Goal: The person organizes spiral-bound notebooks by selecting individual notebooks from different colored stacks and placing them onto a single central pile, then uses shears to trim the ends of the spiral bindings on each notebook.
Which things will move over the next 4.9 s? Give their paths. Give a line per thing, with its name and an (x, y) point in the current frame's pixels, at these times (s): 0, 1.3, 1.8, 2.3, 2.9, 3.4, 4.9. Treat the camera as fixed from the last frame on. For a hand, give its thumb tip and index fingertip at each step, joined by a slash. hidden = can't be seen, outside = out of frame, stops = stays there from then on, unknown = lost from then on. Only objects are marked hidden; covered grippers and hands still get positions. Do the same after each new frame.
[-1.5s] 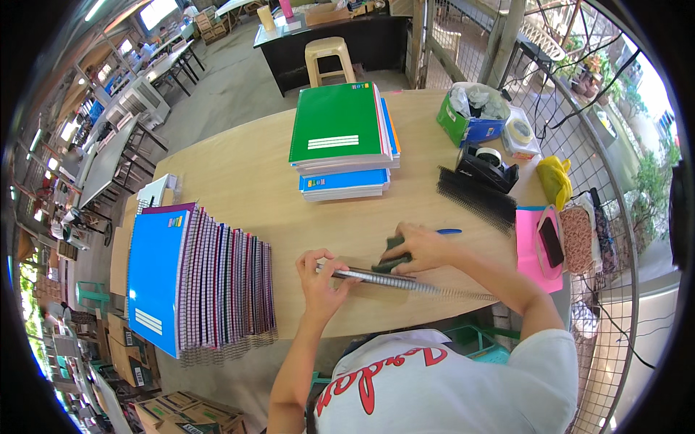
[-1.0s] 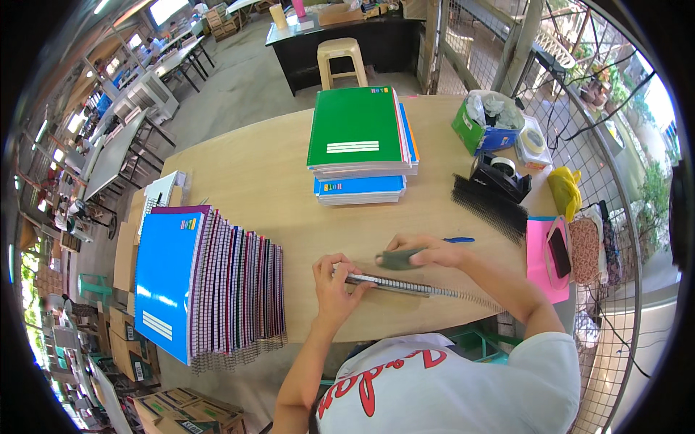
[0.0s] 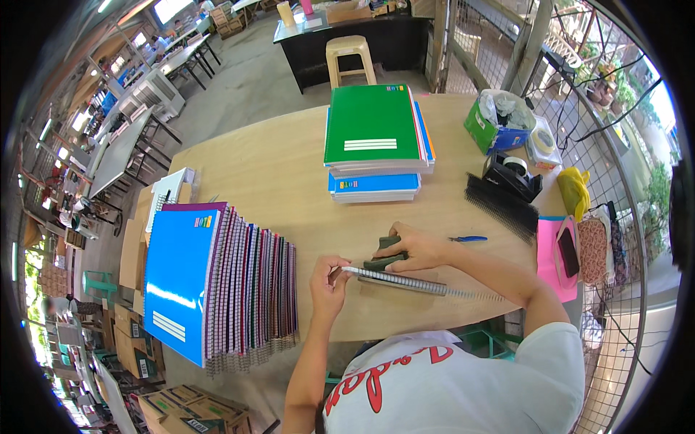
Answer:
dark blue notebook: (395, 281) (415, 283) (419, 283) (420, 281) (423, 302) (115, 285) (178, 274)
green notebook: (371, 125) (371, 125) (371, 125) (371, 125) (371, 125) (371, 125) (353, 117)
blue-handled cutters: (465, 239) (478, 211) (366, 222) (378, 262) (396, 285) (199, 122) (471, 240)
dark green rubber pad: (386, 254) (394, 236) stops
slotted wooden stand: (382, 284) (382, 284) (382, 284) (382, 284) (382, 284) (382, 284) (401, 279)
black spiral coil: (426, 286) (424, 274) (428, 274) (430, 265) (361, 270) (204, 269) (206, 281)
left hand: (350, 273)/(344, 264) (366, 266)/(355, 250) (370, 264)/(353, 243) (372, 266)/(345, 243) (377, 273)/(324, 254) (92, 293)/(68, 264) (314, 131)/(306, 122)
right hand: (390, 273)/(374, 259) (474, 218)/(471, 207) (376, 251)/(367, 246) (388, 270)/(390, 253) (409, 286)/(394, 255) (189, 153)/(188, 93) (428, 285)/(419, 252)

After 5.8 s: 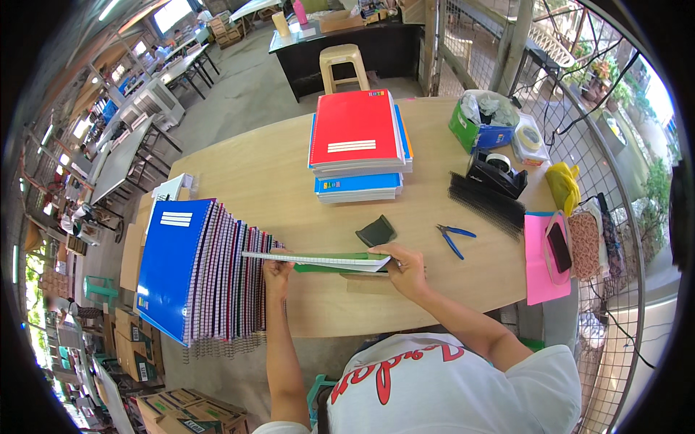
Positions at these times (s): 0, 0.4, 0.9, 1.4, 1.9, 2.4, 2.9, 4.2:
green notebook: (324, 261) (335, 266) (372, 264) (384, 259) (391, 257) (387, 264) (384, 266) (373, 266)
black spiral coil: hidden hidden hidden (486, 206) (470, 243) (463, 250) (464, 258) (464, 268)
left hand: (295, 260)/(287, 254) (309, 263)/(303, 257) (407, 271)/(402, 248) (438, 253)/(429, 249) (436, 260)/(430, 251) (426, 267)/(428, 263) (426, 268)/(428, 262) (436, 275)/(436, 268)
right hand: (389, 260)/(373, 249) (397, 269)/(389, 256) (415, 277)/(415, 259) (470, 212)/(473, 207) (459, 248)/(448, 237) (446, 256)/(440, 251) (446, 263)/(443, 261) (395, 235)/(405, 210)

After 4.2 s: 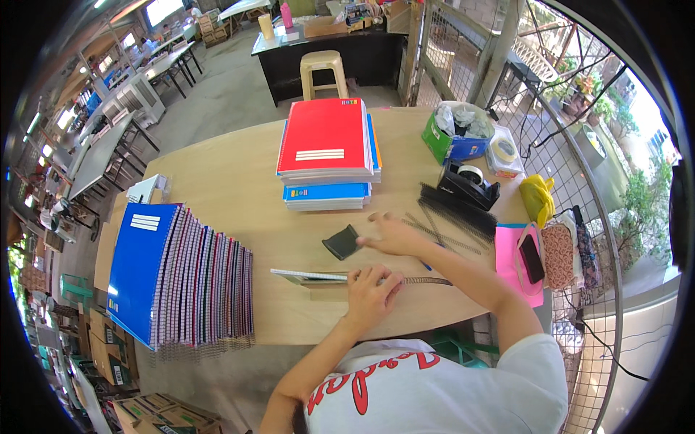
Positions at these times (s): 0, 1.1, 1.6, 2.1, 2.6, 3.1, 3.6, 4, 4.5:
green notebook: (331, 278) (333, 276) (336, 273) (340, 279) (351, 284) (351, 281) (336, 281) stops
dark green rubber pad: (342, 242) (410, 266) (394, 252) (377, 254) (353, 264) (338, 256) (315, 266) (305, 259) (339, 255)
black spiral coil: (428, 280) (434, 280) (428, 283) (400, 277) (399, 294) (386, 279) (373, 284) (360, 281) (352, 280)
left hand: (399, 287)/(399, 280) (385, 287)/(376, 261) (378, 282)/(363, 255) (364, 283)/(342, 265) (322, 279)/(300, 269) (324, 280)/(297, 265) (322, 277)/(290, 253) (297, 273)/(274, 252) (297, 274)/(287, 264)
right hand: (360, 246)/(370, 220) (412, 269)/(393, 268) (397, 266)/(384, 261) (380, 265)/(366, 263) (366, 264)/(357, 253) (350, 249)/(337, 251) (333, 260)/(324, 256) (317, 260)/(311, 256) (353, 267)/(350, 245)

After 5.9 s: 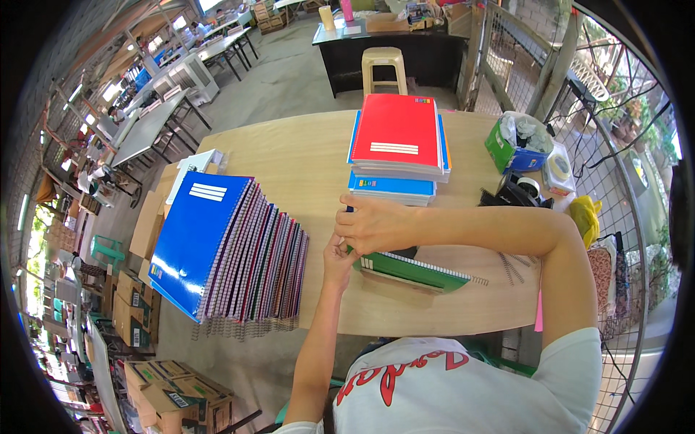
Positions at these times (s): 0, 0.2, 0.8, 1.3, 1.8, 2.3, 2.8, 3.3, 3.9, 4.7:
green notebook: (413, 271) (412, 269) (372, 251) (108, 221) (162, 220) (195, 239) (187, 235) stops
blue-handled cutters: (350, 212) (363, 236) (437, 212) (63, 61) (187, 132) (233, 163) (392, 201) (453, 246) stops
slotted wooden stand: (400, 283) (400, 283) (400, 283) (400, 283) (400, 283) (400, 283) (400, 283) (401, 278) (401, 268) (403, 270)
black spiral coil: (424, 265) (423, 261) hidden hidden (120, 193) (156, 222) hidden hidden hidden hidden
left hand: (364, 247)/(350, 225) (367, 248)/(348, 224) (336, 246)/(269, 240) unknown
right hand: (362, 241)/(360, 239) (374, 246)/(379, 240) (416, 223)/(415, 173) unknown

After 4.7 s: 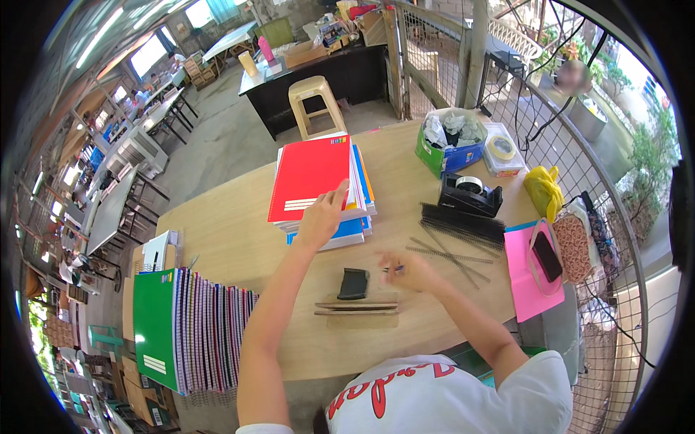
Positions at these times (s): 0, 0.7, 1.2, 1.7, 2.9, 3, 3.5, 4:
red notebook: (311, 178) (314, 188) (275, 171) (296, 302) (334, 311) (340, 314) (345, 315) (347, 316)
black spiral coil: (450, 255) (450, 255) (450, 255) (450, 255) (450, 255) (450, 255) (445, 263) (443, 281)
left hand: (337, 204)/(344, 181) (318, 238)/(320, 218) (255, 232)/(239, 225) (279, 300)/(273, 291) (376, 313)/(375, 292) (383, 309)/(384, 294) (411, 298)/(398, 295) (397, 309)/(399, 304)
right hand: (382, 278)/(377, 256) (326, 143)/(329, 145) (334, 146)/(322, 122) (355, 297)/(341, 289) (401, 305)/(399, 288) (416, 270)/(415, 255) (426, 270)/(417, 262) (421, 296)/(412, 289)

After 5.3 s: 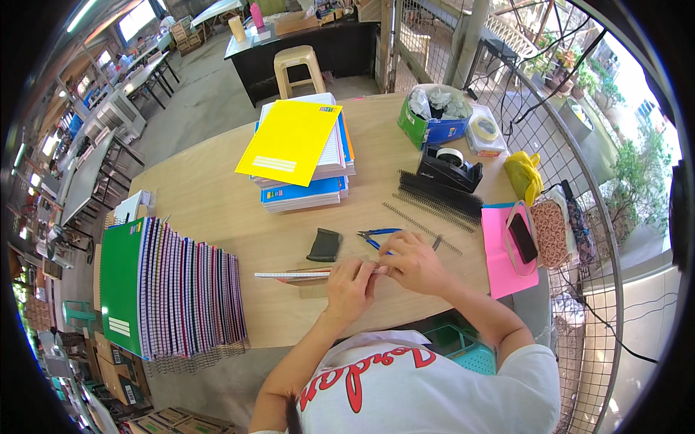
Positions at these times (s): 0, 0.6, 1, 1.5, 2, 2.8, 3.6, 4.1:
red notebook: (315, 276) (314, 274) (316, 271) (314, 271) (322, 269) (328, 271) (334, 273) (318, 271)
dark green rubber pad: (324, 245) (372, 236) (392, 243) (381, 257) (374, 243) (344, 245) (312, 253) (296, 246)
black spiral coil: (414, 255) (410, 266) (422, 256) (426, 259) (408, 257) (366, 266) (351, 272) (325, 264)
left hand: (377, 274)/(376, 269) (369, 278)/(364, 273) (364, 273)/(360, 269) (365, 276)/(356, 258) (356, 276)/(342, 254) (313, 271)/(290, 263) (314, 274)/(283, 258) (293, 271)/(268, 257)
right hand: (383, 265)/(380, 250) (375, 246)/(366, 235) (403, 252)/(388, 250) (389, 261)/(375, 255) (376, 262)/(364, 254) (349, 266)/(338, 254) (319, 266)/(321, 255) (307, 254)/(296, 246)

